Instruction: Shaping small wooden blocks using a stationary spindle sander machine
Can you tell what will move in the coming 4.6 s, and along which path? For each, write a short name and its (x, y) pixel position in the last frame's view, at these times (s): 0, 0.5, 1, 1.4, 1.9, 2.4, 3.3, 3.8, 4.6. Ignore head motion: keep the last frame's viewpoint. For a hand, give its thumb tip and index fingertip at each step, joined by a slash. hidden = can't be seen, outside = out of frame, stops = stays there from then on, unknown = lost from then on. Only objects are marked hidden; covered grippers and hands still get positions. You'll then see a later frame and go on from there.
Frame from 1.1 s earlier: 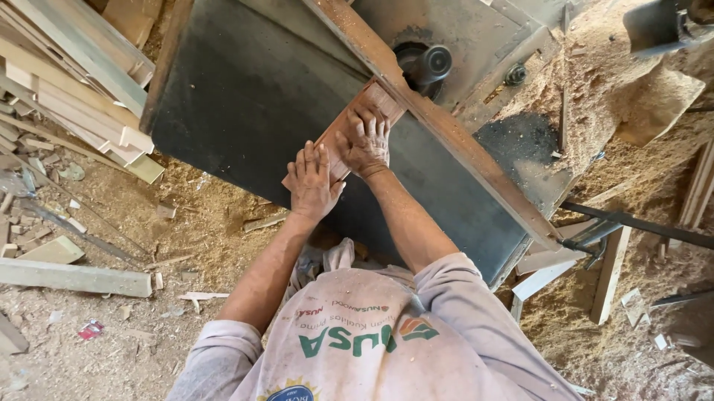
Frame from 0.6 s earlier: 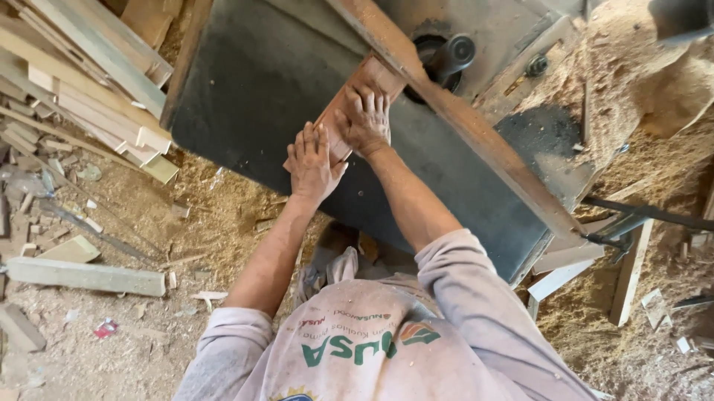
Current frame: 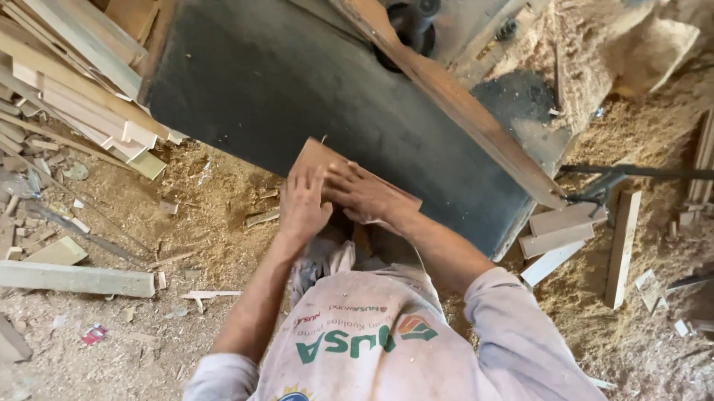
small reddish-brown wooden block: (354, 184) (397, 187) (395, 160) (386, 148) (364, 133) (349, 116) (321, 90) (377, 193) (392, 176)
left hand: (327, 207)/(322, 167) (382, 225)/(364, 185) (393, 200)/(368, 168) (386, 192)/(359, 157) (367, 176)/(340, 139) (351, 164)/(322, 125) (323, 139)/(292, 97) (361, 239)/(352, 215) (383, 214)/(362, 180)
right hand: (340, 212)/(319, 191) (406, 206)/(406, 189) (397, 151)/(402, 134) (382, 141)/(390, 123) (362, 124)/(369, 104) (344, 109)/(351, 88) (315, 83)/(323, 62) (370, 218)/(373, 197) (395, 173)/(400, 156)

